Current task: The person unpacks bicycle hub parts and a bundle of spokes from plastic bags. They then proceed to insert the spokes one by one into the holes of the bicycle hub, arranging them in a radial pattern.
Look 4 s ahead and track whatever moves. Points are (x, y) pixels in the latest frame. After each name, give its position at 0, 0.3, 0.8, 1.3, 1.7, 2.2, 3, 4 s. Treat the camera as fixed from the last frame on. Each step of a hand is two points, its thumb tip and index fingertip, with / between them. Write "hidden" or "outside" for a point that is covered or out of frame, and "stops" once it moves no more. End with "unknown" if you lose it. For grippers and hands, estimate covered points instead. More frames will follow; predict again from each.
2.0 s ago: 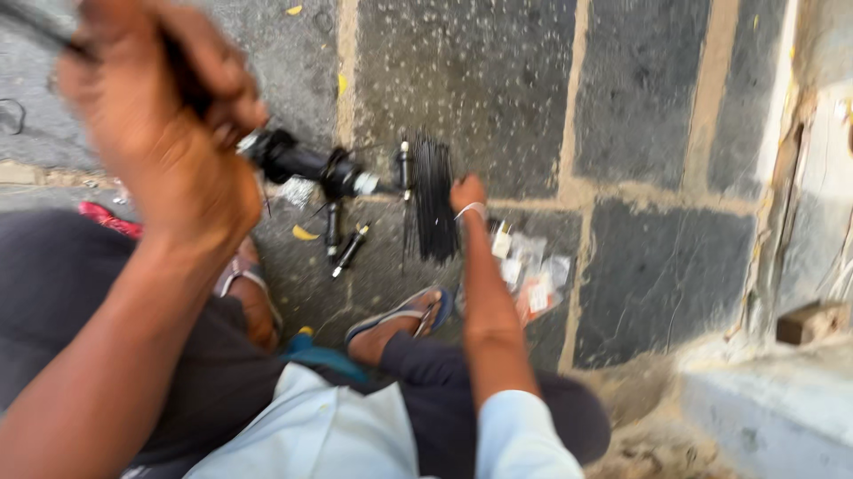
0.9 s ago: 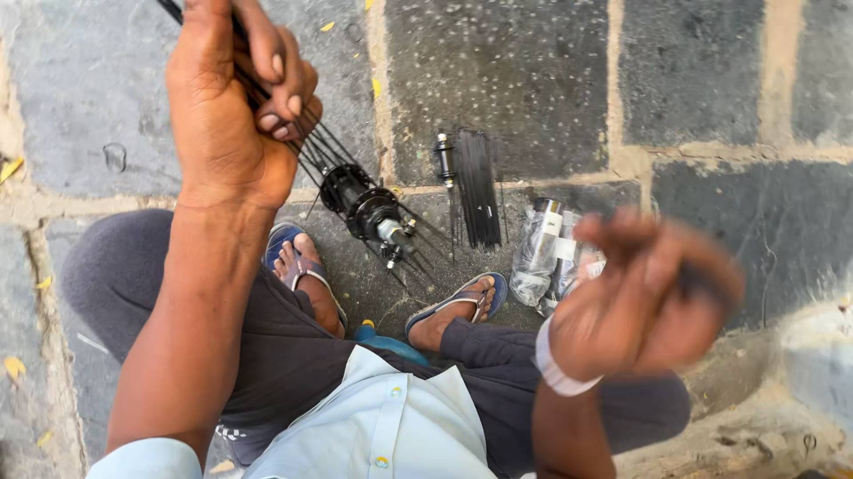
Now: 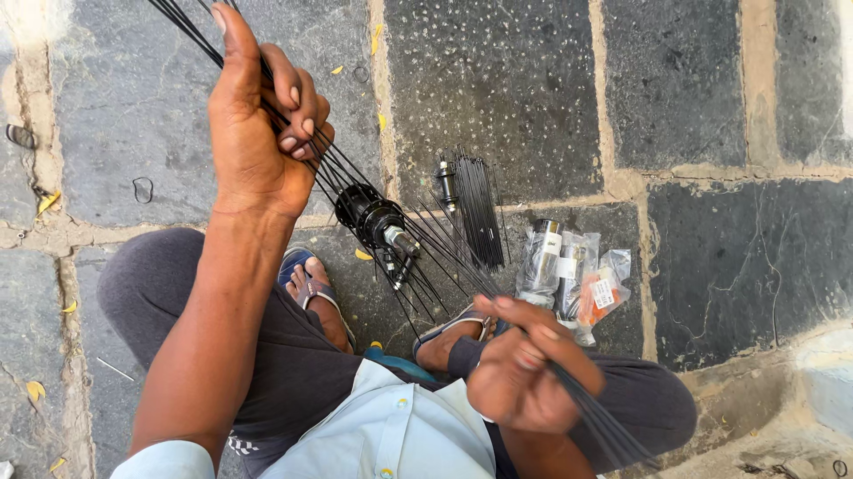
black bicycle hub with threaded spokes: (371, 217) (373, 210) (375, 210) (379, 215) (374, 204) (379, 199) (382, 192) (363, 148)
small bunch of black spokes: (566, 379) (568, 318) (585, 348) (570, 372) (556, 218) (611, 275) hidden hidden
left hand: (213, 25)/(277, 112) (214, 19)/(277, 104) (209, 19)/(271, 106) (205, 27)/(270, 109) (182, 14)/(255, 92) (193, 13)/(264, 87) (216, 16)/(274, 82) (192, 34)/(259, 99)
right hand: (519, 324)/(515, 301) (553, 301)/(554, 275) (559, 329)/(565, 303) (517, 323)/(522, 296) (534, 214)/(518, 199) (618, 268)/(584, 245) (565, 150)/(566, 117) (481, 186)/(484, 187)

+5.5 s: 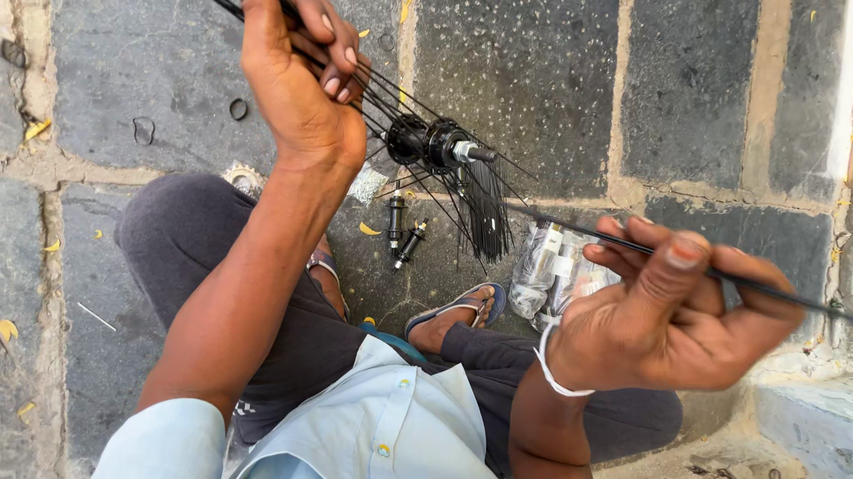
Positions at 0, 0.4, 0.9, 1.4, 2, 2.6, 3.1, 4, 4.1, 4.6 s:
black bicycle hub with threaded spokes: (426, 142) (427, 145) (432, 144) (447, 144) (452, 151) (454, 170) (459, 170) (408, 115) (406, 121) (427, 171)
small bunch of black spokes: (673, 259) (653, 239) (641, 213) (636, 216) (625, 230) (765, 281) (670, 236) hidden hidden hidden
left hand: outside/(309, 37) outside/(339, 56) outside/(343, 63) (270, 12)/(352, 75) (275, 8)/(354, 78) outside/(354, 68) outside/(362, 71) outside outside outside/(359, 14)
right hand: (680, 227)/(705, 242) (654, 209)/(679, 224) (650, 188)/(663, 200) (645, 197)/(652, 207) (670, 222)/(626, 210) outside/(811, 252) (674, 202)/(647, 196) (484, 206)/(499, 196) (490, 205)/(501, 195) (655, 316)/(677, 321)

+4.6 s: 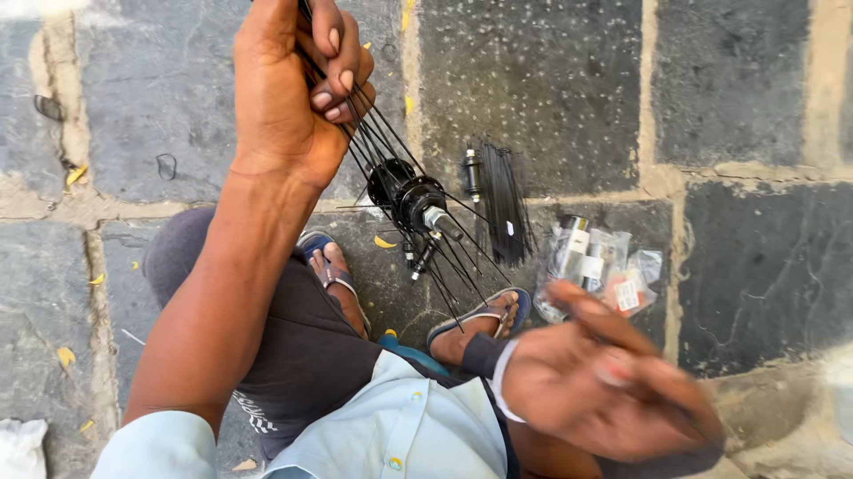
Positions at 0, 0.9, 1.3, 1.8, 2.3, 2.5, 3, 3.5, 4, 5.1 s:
black bicycle hub with threaded spokes: (407, 194) (382, 213) (385, 214) (374, 233) (347, 216) (375, 205) (386, 190) (394, 177) (383, 158) (349, 156)
left hand: outside/(315, 46) outside/(299, 61) outside/(306, 62) outside/(314, 105) (428, 50)/(381, 141) (477, 38)/(474, 91) (448, 144)/(415, 127) (444, 137)/(407, 113) (374, 6)/(348, 38) (422, 14)/(405, 35)
right hand: (651, 349)/(678, 353) (544, 384)/(574, 392) (522, 371)/(553, 375) (496, 173)/(492, 138) (527, 117)/(524, 102) (607, 109)/(595, 92) (477, 161)/(470, 118) (505, 92)/(488, 62) (406, 196)/(431, 170) (373, 190)/(381, 170)

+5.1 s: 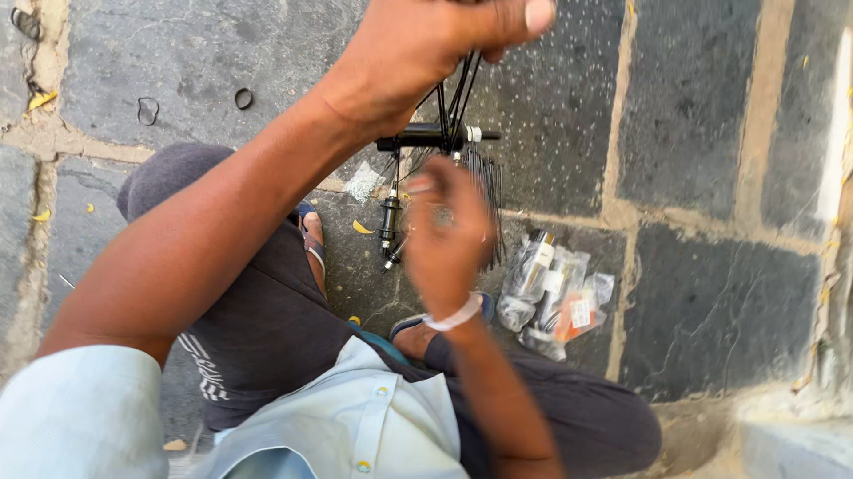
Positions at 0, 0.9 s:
black bicycle hub with threaded spokes: (422, 136) (441, 132)
left hand: (535, 23)/(507, 39) (561, 93)/(491, 36)
right hand: (421, 176)/(432, 159) (630, 54)/(632, 60)

